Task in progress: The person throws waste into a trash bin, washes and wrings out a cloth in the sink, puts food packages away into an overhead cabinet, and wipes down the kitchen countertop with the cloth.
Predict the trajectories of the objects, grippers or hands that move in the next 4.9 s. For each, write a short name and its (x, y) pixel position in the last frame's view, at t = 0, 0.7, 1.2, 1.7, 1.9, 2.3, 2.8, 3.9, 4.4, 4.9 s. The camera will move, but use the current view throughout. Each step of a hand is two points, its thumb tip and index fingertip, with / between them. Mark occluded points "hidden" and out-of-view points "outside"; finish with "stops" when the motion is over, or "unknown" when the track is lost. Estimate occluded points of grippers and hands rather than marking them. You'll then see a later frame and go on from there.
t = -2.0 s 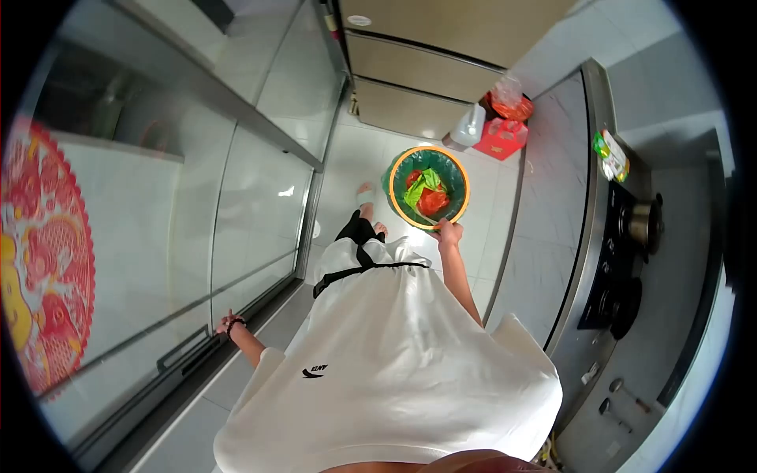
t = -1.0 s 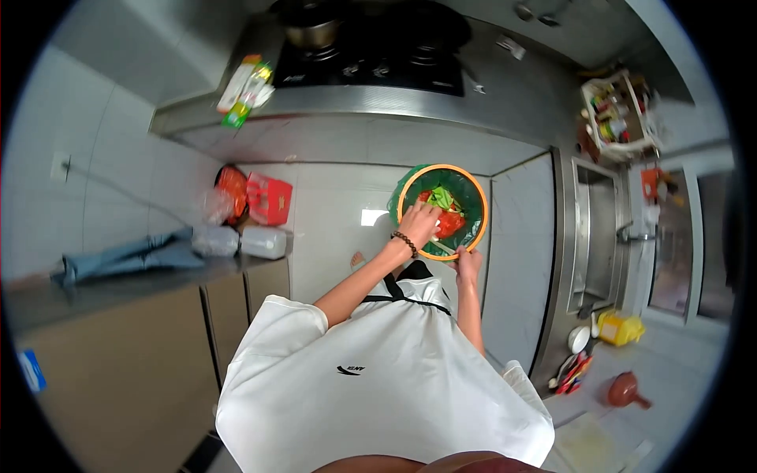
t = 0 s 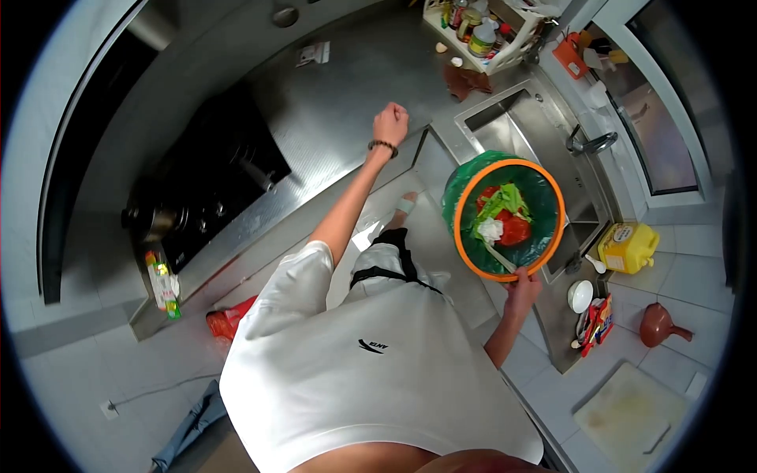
green-lined trash bin with orange rim: (507, 219) (535, 168) (528, 165) (530, 162) (530, 161) (527, 159) (535, 162) (575, 242) (574, 247) (588, 264)
eggshell piece: (441, 47) (439, 31) (459, 35) (483, 37) (492, 38) (519, 42) (553, 149) (603, 275) stops
eggshell piece: (457, 61) (457, 61) (455, 51) (480, 48) (489, 48) (517, 47) (549, 160) (603, 275) stops
eggshell piece: (576, 344) hidden hidden hidden hidden hidden hidden hidden (566, 334) (616, 288)
left hand: (403, 111)/(402, 113) (443, 42)/(434, 34) (455, 43)/(454, 33) (456, 55)/(460, 49) (455, 53)/(459, 50) (512, 54)/(516, 47) (555, 136)/(566, 133) (577, 207)/(571, 204) (577, 214)/(570, 209) (589, 233)/(580, 229)
right hand: (518, 268)/(517, 265) (547, 204)/(543, 205) (547, 198)/(544, 200) (549, 195)/(543, 198) (549, 194)/(544, 196) (546, 193)/(540, 197) (554, 198)/(549, 201) (572, 326)/(580, 336) (565, 330)/(573, 333) (619, 291)/(627, 289)

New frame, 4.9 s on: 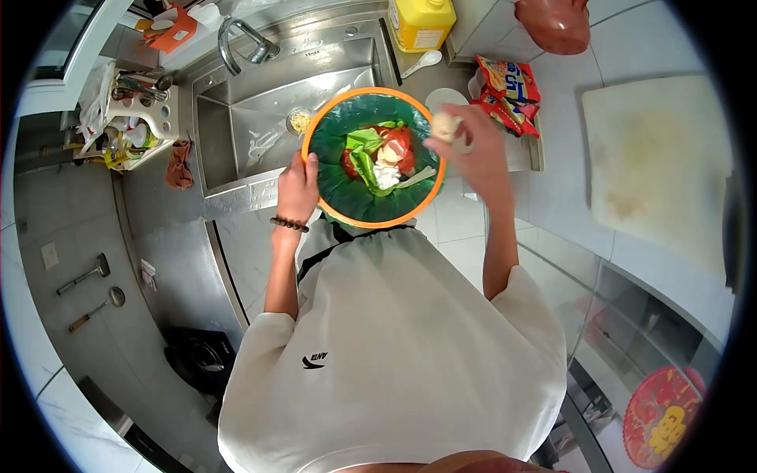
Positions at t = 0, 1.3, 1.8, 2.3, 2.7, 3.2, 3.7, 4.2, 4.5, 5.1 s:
green-lined trash bin with orange rim: (373, 157) (374, 165) (374, 166) (352, 175) (356, 176) (347, 167) (328, 167) (349, 178) (419, 220) (453, 257)
eggshell piece: (445, 124) (376, 152) (376, 152) hidden hidden hidden hidden hidden hidden hidden
red instant noodle wrapper: (509, 95) (502, 102) (505, 89) (385, 139) (360, 164) (389, 149) (407, 139) (428, 219) stops
left hand: (314, 156)/(310, 162) (323, 158)/(319, 158) (326, 157)/(322, 157) (325, 155)/(321, 156) (324, 159)/(318, 154) (320, 159)/(315, 152) (317, 162)/(308, 153) (335, 186)/(324, 160) (383, 214)/(375, 188) (390, 253)/(389, 241)
right hand: (440, 141)/(453, 112) (511, 114)/(512, 104) (528, 98)/(525, 85) (392, 177)/(375, 169) (388, 211)/(366, 183) (394, 188)/(349, 161) (371, 179)/(359, 165) (429, 176)/(444, 157) (477, 237)/(482, 223) (449, 290)/(455, 280)

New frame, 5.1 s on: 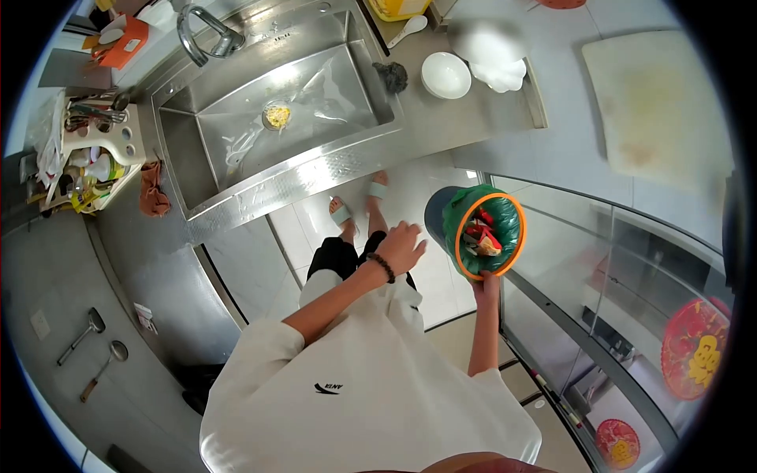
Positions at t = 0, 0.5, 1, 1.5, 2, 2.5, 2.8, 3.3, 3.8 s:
green-lined trash bin with orange rim: (485, 234) (434, 208) (427, 187) (416, 188) stops
black chopsticks: (374, 28) (374, 28) (374, 28) (374, 28) (374, 28) (374, 28) (382, 15) (340, 25) (231, 146)
left hand: (422, 244)/(417, 230) (327, 258)/(321, 261) (331, 289)/(328, 294) (332, 279)/(331, 284) (306, 251)/(305, 254) (293, 223)/(293, 230) (291, 212)/(293, 219) (263, 167)/(258, 163) (239, 149)/(230, 149)
right hand: (480, 268)/(483, 256) (439, 233)/(437, 231) (427, 208)/(423, 207) (410, 215)/(409, 218) (387, 138)/(383, 146) (393, 31)/(402, 31) (387, 39)/(398, 34) (360, 43)/(368, 42) (259, 123)/(271, 124)

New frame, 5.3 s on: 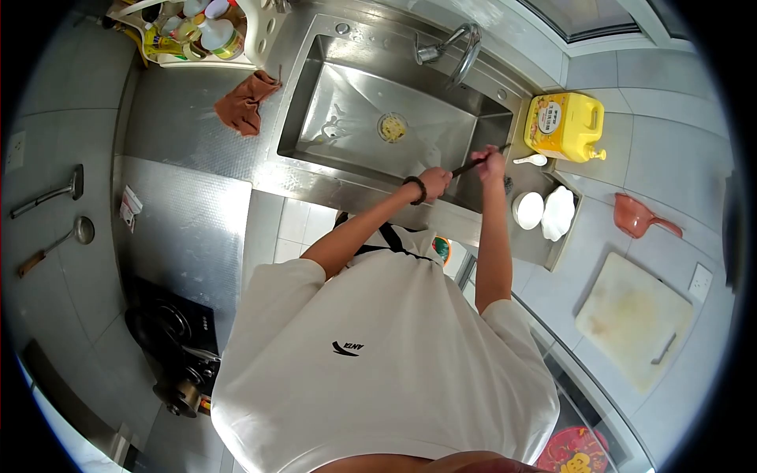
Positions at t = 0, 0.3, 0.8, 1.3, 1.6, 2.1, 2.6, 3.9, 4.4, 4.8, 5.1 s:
black chopsticks: (475, 163) (519, 170) (537, 175) (543, 178) (538, 173) stops
brown cloth: (246, 103) (246, 103) (246, 103) (246, 103) (258, 89) (365, 88) (396, 103) (411, 107) (416, 117) (414, 116) (420, 119)
left hand: (451, 173)/(442, 187) (429, 177)/(423, 190) (392, 166)/(394, 176) (299, 135)/(292, 131) (254, 106)/(250, 98) (370, 100)/(366, 92) (397, 122)/(392, 112) (401, 53)/(408, 40) (412, 98)/(421, 110) (431, 117)/(430, 123) (426, 105)/(417, 116)
right hand: (492, 146)/(488, 146) (531, 158)/(530, 156) (504, 167)/(517, 164) (499, 170)/(507, 166) (451, 144)/(454, 136) (393, 114)/(381, 117) (399, 103)/(386, 102) (414, 95)/(411, 93) (422, 105)/(424, 106) (456, 124)/(452, 119) (429, 119)/(412, 120)

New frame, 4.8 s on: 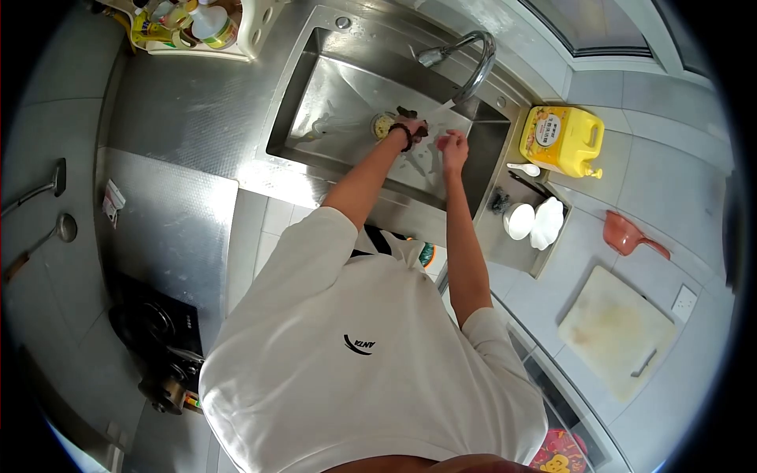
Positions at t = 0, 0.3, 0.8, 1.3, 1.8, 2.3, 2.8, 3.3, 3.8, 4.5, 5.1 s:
brown cloth: (409, 119) (417, 124) (416, 123) (406, 127) (411, 131) (407, 129) (416, 131) (404, 125) (413, 121) (414, 129) (417, 143)
left hand: (427, 124)/(425, 129) (424, 111)/(413, 122) (420, 120)/(416, 115) (402, 108)/(413, 114) (412, 112)/(412, 122) (400, 109)/(406, 111) (415, 116)/(417, 126) (408, 109)/(410, 121) (420, 116)/(414, 123) (407, 113)/(416, 121) (409, 120)/(417, 126)
right hand: (454, 133)/(450, 128) (426, 127)/(409, 126) (414, 116)/(397, 113) (413, 123)/(413, 111) (421, 123)/(414, 126) (415, 121)/(414, 130) (422, 118)/(425, 124) (404, 125)/(410, 125) (414, 109)/(403, 113) (422, 120)/(425, 125) (416, 122)/(417, 128)

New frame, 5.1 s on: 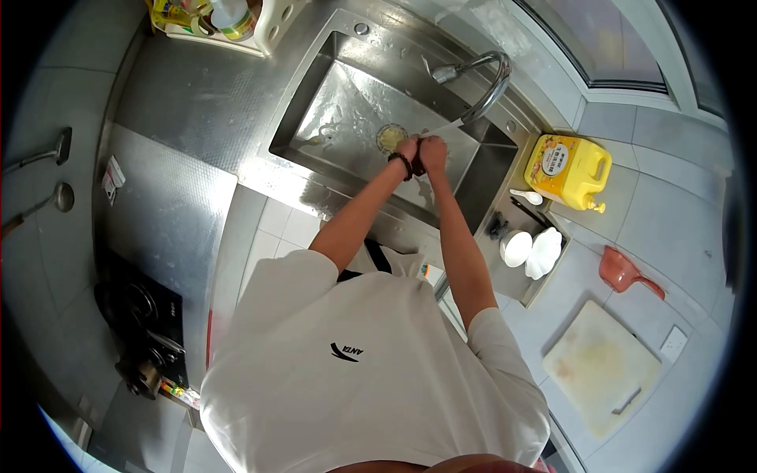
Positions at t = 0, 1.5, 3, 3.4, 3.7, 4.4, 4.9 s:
brown cloth: (419, 156) (416, 134) (413, 139) (426, 140) (392, 137) (413, 151) (425, 163)
left hand: (414, 132)/(422, 139) (425, 126)/(413, 130) (406, 127)/(415, 140) (426, 129)/(424, 135) (420, 124)/(419, 122) (423, 63)/(426, 55) (462, 74)/(467, 74)
right hand: (421, 135)/(421, 141) (427, 150)/(421, 149) (425, 123)/(420, 126) (431, 131)/(422, 129) (416, 124)/(406, 120) (412, 137)/(412, 145) (426, 147)/(429, 159)

